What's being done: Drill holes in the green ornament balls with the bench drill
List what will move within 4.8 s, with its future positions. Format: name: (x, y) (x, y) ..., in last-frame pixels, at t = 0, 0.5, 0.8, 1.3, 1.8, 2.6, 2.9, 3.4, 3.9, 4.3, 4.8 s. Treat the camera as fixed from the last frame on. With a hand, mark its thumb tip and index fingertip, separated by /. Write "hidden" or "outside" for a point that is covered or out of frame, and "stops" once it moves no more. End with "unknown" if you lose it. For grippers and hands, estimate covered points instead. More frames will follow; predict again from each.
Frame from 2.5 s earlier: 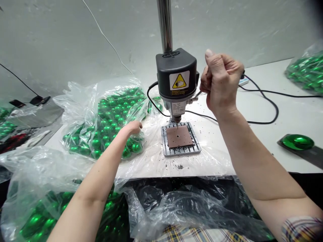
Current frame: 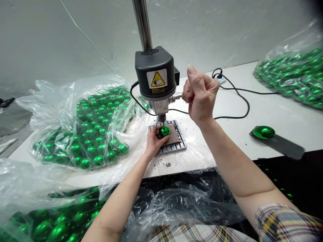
drill feed lever: (181, 95) (181, 100) (180, 101) (178, 92) (178, 92) (177, 90) (177, 90) (177, 91) (181, 90) (182, 89) (181, 93)
green ornament ball: hidden hidden hidden hidden hidden (131, 116) (132, 113) (146, 133) (153, 133) (161, 132) (164, 131)
right hand: (190, 67)/(190, 98) (189, 98)/(196, 115) (187, 108)/(196, 121) (180, 39)/(189, 74) (183, 58)/(189, 77) (179, 52)/(189, 79) (180, 51)/(189, 79) (180, 50)/(188, 78) (185, 43)/(190, 77) (185, 44)/(191, 76) (191, 54)/(191, 89)

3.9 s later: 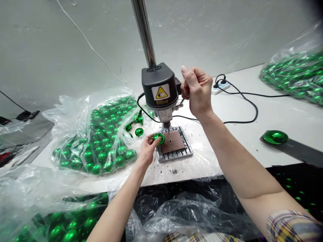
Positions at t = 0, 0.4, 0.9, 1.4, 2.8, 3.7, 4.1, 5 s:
drill feed lever: (183, 100) (184, 100) (183, 104) (183, 107) (180, 103) (181, 101) (182, 103) (183, 103)
green ornament ball: (159, 139) (167, 138) (170, 138) (170, 138) (173, 198) hidden hidden hidden
green ornament ball: (139, 132) (139, 132) (139, 132) (139, 132) (139, 132) (137, 125) (156, 136) (171, 138)
left hand: (160, 137)/(156, 135) (172, 140)/(166, 133) (175, 141)/(169, 132) (175, 141)/(169, 132) (181, 213)/(180, 201) (132, 123)/(132, 120) (156, 136)/(156, 133) (175, 143)/(170, 132)
right hand: (184, 64)/(191, 89) (183, 64)/(191, 87) (189, 72)/(192, 99) (190, 100)/(198, 118) (181, 70)/(191, 94) (182, 70)/(192, 95) (186, 69)/(193, 92) (191, 72)/(193, 93)

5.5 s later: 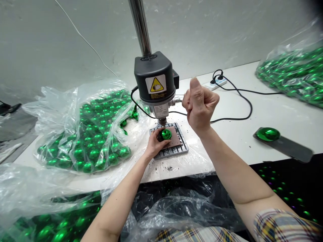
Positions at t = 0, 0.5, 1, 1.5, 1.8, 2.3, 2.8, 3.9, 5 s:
green ornament ball: (166, 134) (166, 134) (157, 142) hidden hidden hidden hidden hidden hidden
green ornament ball: hidden hidden hidden hidden hidden hidden (136, 133) (162, 134) (166, 134)
left hand: (171, 140)/(165, 128) (170, 140)/(165, 129) (166, 145)/(157, 137) (174, 215)/(174, 193) (166, 165)/(169, 170) (125, 139)/(127, 134) (133, 130)/(138, 128) (169, 138)/(162, 129) (170, 138)/(166, 128)
right hand: (193, 83)/(191, 110) (190, 104)/(193, 122) (181, 45)/(187, 84) (177, 55)/(187, 85) (177, 59)/(187, 86) (180, 60)/(187, 87) (178, 58)/(187, 86) (191, 56)/(189, 90) (187, 58)/(190, 89)

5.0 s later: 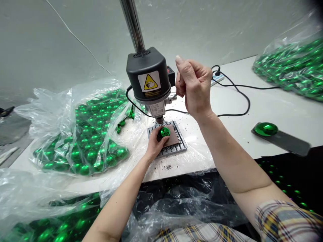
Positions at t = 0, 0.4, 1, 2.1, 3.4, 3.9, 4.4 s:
drill feed lever: (175, 96) (175, 97) (178, 102) (174, 92) stops
green ornament ball: (165, 132) (164, 133) (164, 133) (175, 203) hidden hidden hidden
green ornament ball: hidden hidden hidden hidden (137, 128) (158, 131) (164, 133)
left hand: (168, 136)/(164, 127) (170, 137)/(163, 128) (170, 137)/(163, 128) (179, 223)/(181, 197) (135, 125)/(137, 125) (162, 133)/(156, 127) (167, 136)/(162, 129)
right hand: (181, 52)/(186, 85) (183, 66)/(185, 97) (184, 105)/(194, 120) (174, 37)/(180, 74) (169, 39)/(181, 75) (175, 33)/(183, 72) (174, 35)/(183, 72)

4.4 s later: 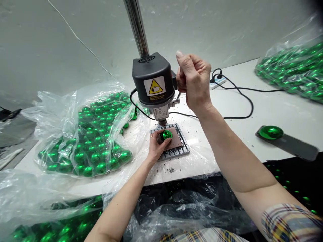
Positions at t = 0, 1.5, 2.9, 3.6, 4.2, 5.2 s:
drill feed lever: (179, 95) (180, 102) (177, 94) (179, 95) (181, 95) (180, 102)
green ornament ball: hidden hidden (131, 120) (149, 138) (160, 136) (166, 135)
left hand: (170, 138)/(164, 132) (171, 139)/(164, 133) (135, 122)/(132, 119) (147, 132)/(149, 130) (165, 141)/(158, 132) (172, 140)/(166, 129)
right hand: (180, 42)/(187, 76) (187, 80)/(191, 106) (173, 54)/(186, 82) (178, 46)/(189, 80) (185, 42)/(190, 78) (188, 83)/(192, 108)

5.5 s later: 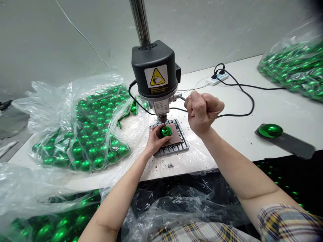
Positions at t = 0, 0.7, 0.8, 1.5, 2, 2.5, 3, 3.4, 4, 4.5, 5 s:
drill feed lever: (183, 99) (183, 92) (182, 89) (178, 87) (179, 85) (181, 87) (185, 87) (186, 87) (186, 87) (183, 91) (184, 95)
green ornament ball: (164, 132) (161, 135) (169, 167) hidden hidden hidden hidden hidden hidden hidden hidden
green ornament ball: hidden hidden hidden hidden (132, 114) (145, 131) (161, 131) (162, 131) (166, 131) stops
right hand: (192, 95)/(201, 114) (190, 29)/(192, 77) (193, 8)/(195, 67) (178, 38)/(190, 73) (179, 38)/(191, 74) (182, 30)/(192, 71) (197, 26)/(193, 69) (196, 21)/(194, 67) (204, 19)/(196, 69) (198, 41)/(192, 81) (197, 72)/(195, 104)

